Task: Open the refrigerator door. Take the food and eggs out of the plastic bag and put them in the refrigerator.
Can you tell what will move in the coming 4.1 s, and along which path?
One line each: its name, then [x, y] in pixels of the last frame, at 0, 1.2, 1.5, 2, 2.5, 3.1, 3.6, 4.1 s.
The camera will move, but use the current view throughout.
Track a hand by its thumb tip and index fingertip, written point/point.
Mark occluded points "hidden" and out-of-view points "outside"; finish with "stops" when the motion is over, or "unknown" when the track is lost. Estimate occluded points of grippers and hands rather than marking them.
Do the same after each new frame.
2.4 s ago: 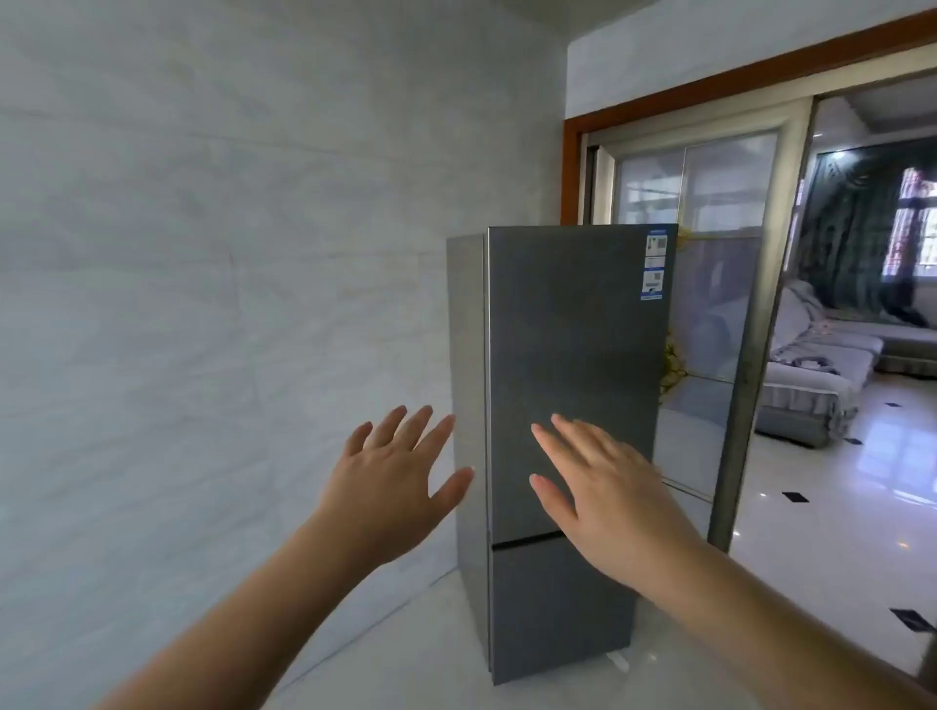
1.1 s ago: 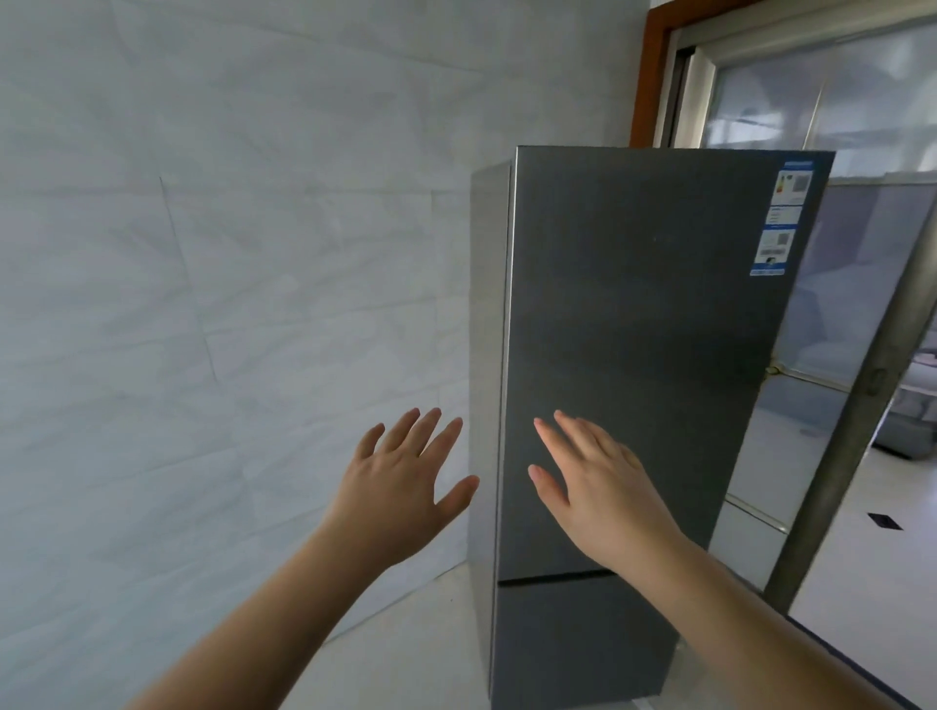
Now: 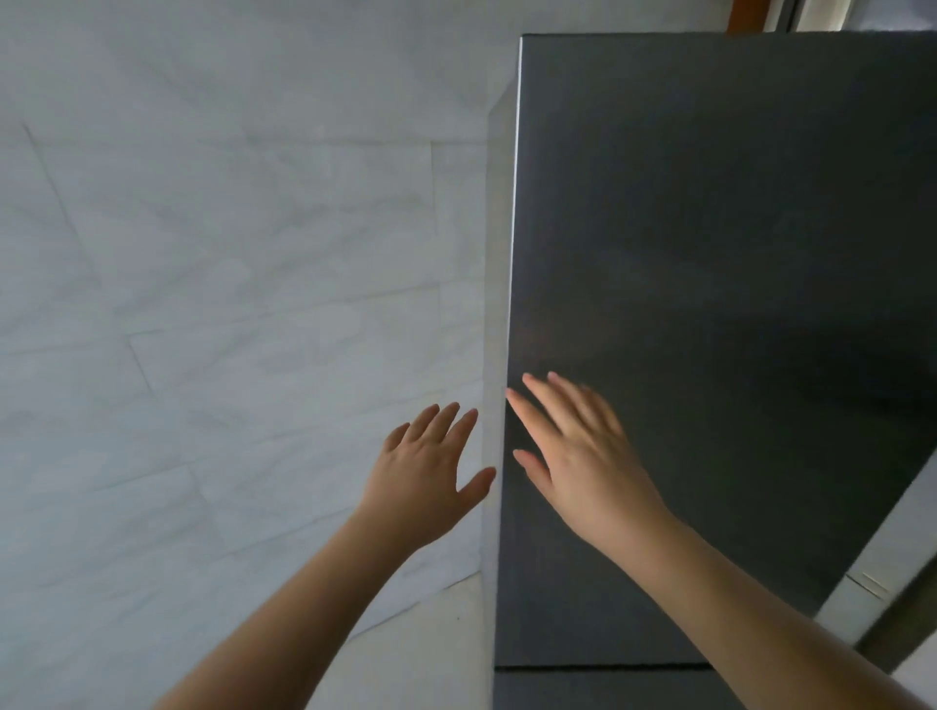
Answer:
gray upper refrigerator door: [703, 351] [735, 370] [764, 384] [797, 432] outside outside outside outside
left hand: [495, 464]/[473, 401] [513, 460]/[500, 443] [521, 484]/[507, 465] [528, 539]/[512, 515] [630, 599]/[656, 520] outside outside outside
right hand: [522, 452]/[520, 395] [521, 376]/[525, 350] [533, 395]/[530, 364] [564, 474]/[583, 453] [800, 689]/[801, 641] outside outside outside

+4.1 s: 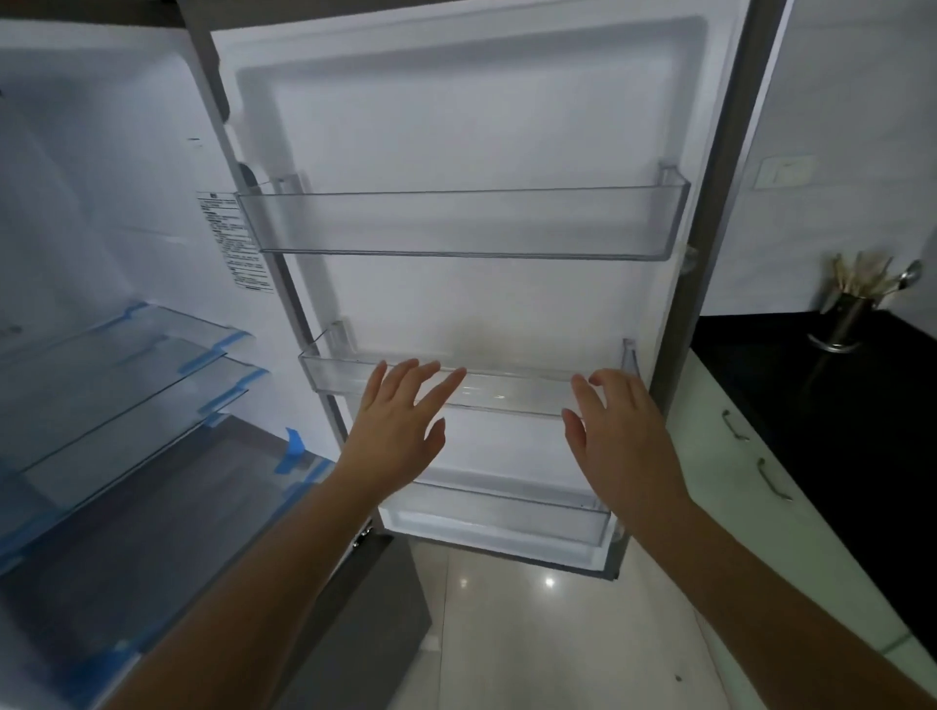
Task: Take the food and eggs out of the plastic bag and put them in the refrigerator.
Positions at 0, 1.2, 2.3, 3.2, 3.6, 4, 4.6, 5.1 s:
gray upper refrigerator door: [476, 307] [456, 278] [427, 291] [427, 291] hidden hidden hidden hidden
left hand: [441, 421]/[455, 368] [475, 404]/[477, 348] [513, 495]/[528, 436] unknown
right hand: [569, 409]/[584, 387] [571, 386]/[593, 328] [584, 527]/[637, 479] unknown

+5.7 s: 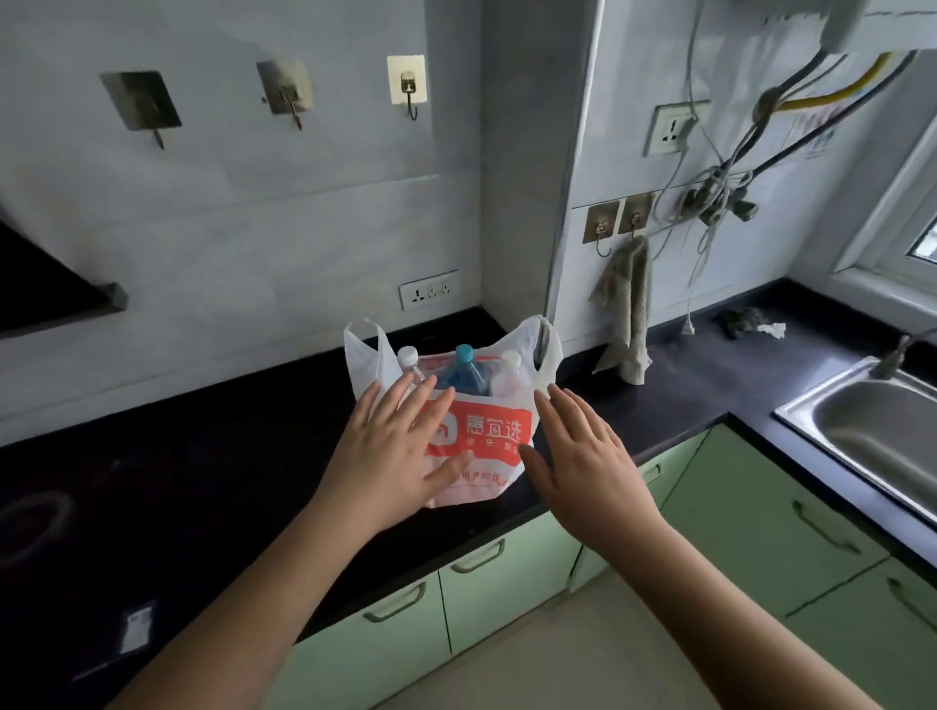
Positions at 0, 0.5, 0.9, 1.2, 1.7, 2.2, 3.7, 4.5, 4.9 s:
white and red plastic bag: [468, 432] [468, 432] [468, 432] [468, 431] [467, 452] [461, 463] [469, 468] [472, 463] [468, 458]
red food packet: hidden hidden hidden hidden [450, 432] [450, 432] [450, 432] [460, 456] [460, 457]
left hand: [472, 447]/[448, 379] [446, 417]/[438, 368] [460, 422]/[456, 380] [464, 421]/[453, 405] [415, 458]/[405, 460] [424, 470]/[406, 443] [428, 492]/[430, 468] [453, 469]/[446, 431] [452, 467]/[456, 428]
right hand: [517, 444]/[539, 388] [470, 401]/[492, 368] [487, 419]/[500, 389] [500, 428]/[507, 417] [519, 435]/[529, 439] [513, 444]/[524, 417] [501, 465]/[495, 452] [493, 469]/[490, 467] [490, 458]/[491, 451]

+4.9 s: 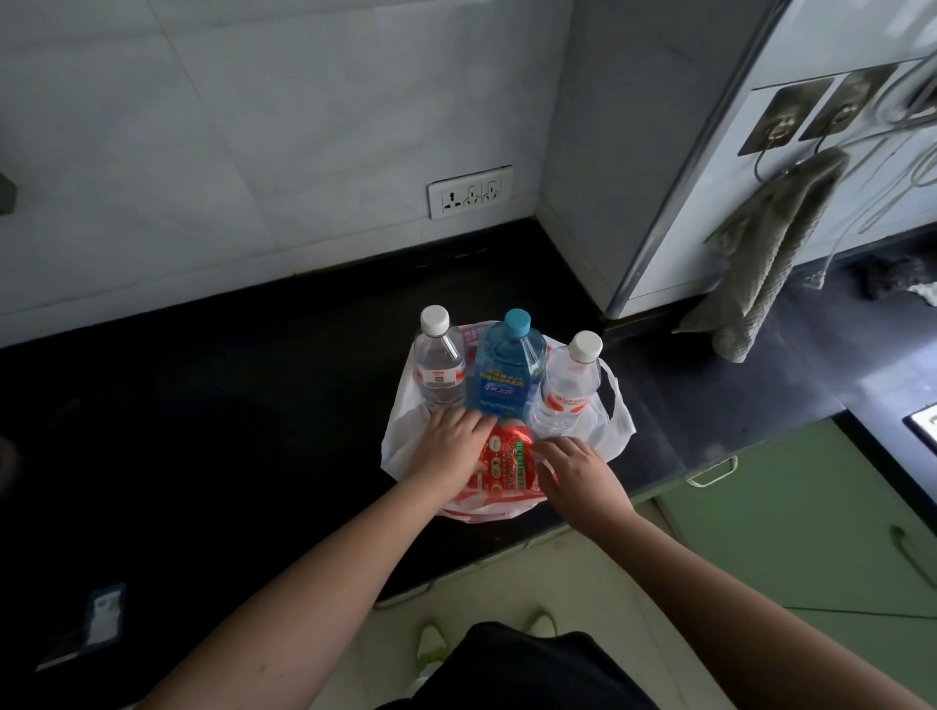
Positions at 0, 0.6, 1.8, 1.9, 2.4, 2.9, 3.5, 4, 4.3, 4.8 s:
red food packet: [495, 464] [477, 454] [374, 396] [370, 394] [386, 405] [428, 520] outside hidden hidden hidden
light brown egg: hidden hidden hidden hidden [543, 424] [578, 453] [452, 598] outside hidden hidden
left hand: [481, 458]/[490, 407] [465, 449]/[465, 434] [373, 386]/[366, 374] [367, 384]/[366, 373] [378, 379]/[384, 365] [396, 467]/[396, 448] outside unknown
right hand: [533, 464]/[534, 449] [530, 436]/[519, 420] [500, 446]/[501, 419] [499, 439]/[505, 412] [546, 422]/[539, 407] [595, 451]/[563, 433] [476, 587]/[424, 574] outside unknown

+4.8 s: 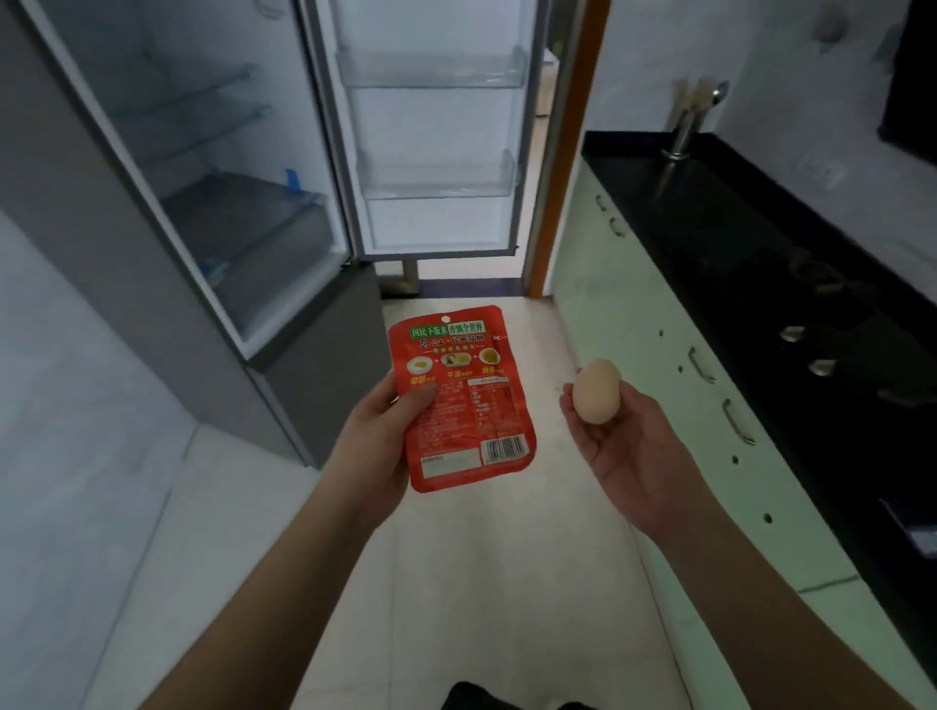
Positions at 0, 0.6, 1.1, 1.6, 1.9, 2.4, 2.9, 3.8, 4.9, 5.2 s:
red food packet: [461, 397] [412, 303] [346, 254] [276, 179] [289, 140] [330, 83] [330, 68] [326, 73] [306, 112] [280, 138]
light brown egg: [596, 391] [511, 265] [423, 201] [348, 137] [354, 96] [394, 21] [397, 10] [411, 64] [409, 56] [409, 56]
left hand: [433, 385]/[438, 369] [392, 284]/[387, 279] [323, 234]/[321, 233] [245, 156]/[247, 158] [260, 114]/[262, 118] [312, 57]/[314, 60] [311, 41]/[314, 45] [308, 47]/[311, 53] [291, 86]/[288, 89] [264, 120]/[259, 126]
right hand: [613, 383]/[579, 372] [522, 251]/[495, 259] [433, 192]/[413, 200] [354, 127]/[343, 137] [361, 87]/[352, 93] [401, 14]/[392, 23] [399, 7]/[395, 7] [406, 69]/[411, 70] [337, 54]/[330, 47] [302, 109]/[296, 99]

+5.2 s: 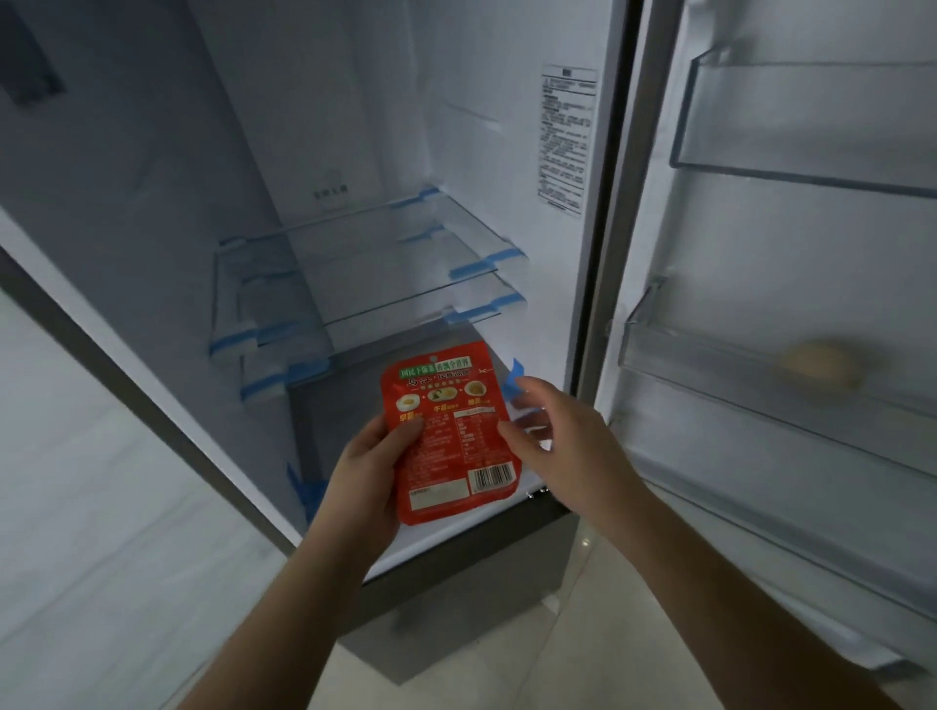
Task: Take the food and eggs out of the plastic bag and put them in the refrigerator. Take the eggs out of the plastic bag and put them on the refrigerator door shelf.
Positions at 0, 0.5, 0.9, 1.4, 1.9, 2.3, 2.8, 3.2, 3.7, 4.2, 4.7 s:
red food packet: [449, 432] [393, 461] [376, 466] [365, 451] [352, 452] [350, 452] stops
left hand: [420, 420]/[422, 409] [362, 470]/[368, 458] [344, 479]/[331, 465] [345, 464]/[340, 445] [351, 467]/[334, 443] [358, 479]/[340, 447] [358, 472]/[348, 453] [354, 501]/[346, 468] [377, 562]/[376, 517] [499, 672]/[505, 596] outside
right hand: [495, 425]/[504, 381] [412, 459]/[415, 435] [390, 459]/[392, 439] [385, 437]/[377, 432] [370, 442]/[360, 437] [379, 466]/[355, 437] [387, 463]/[378, 436] [373, 494]/[377, 457] [404, 556]/[424, 521] [535, 689]/[562, 632] outside

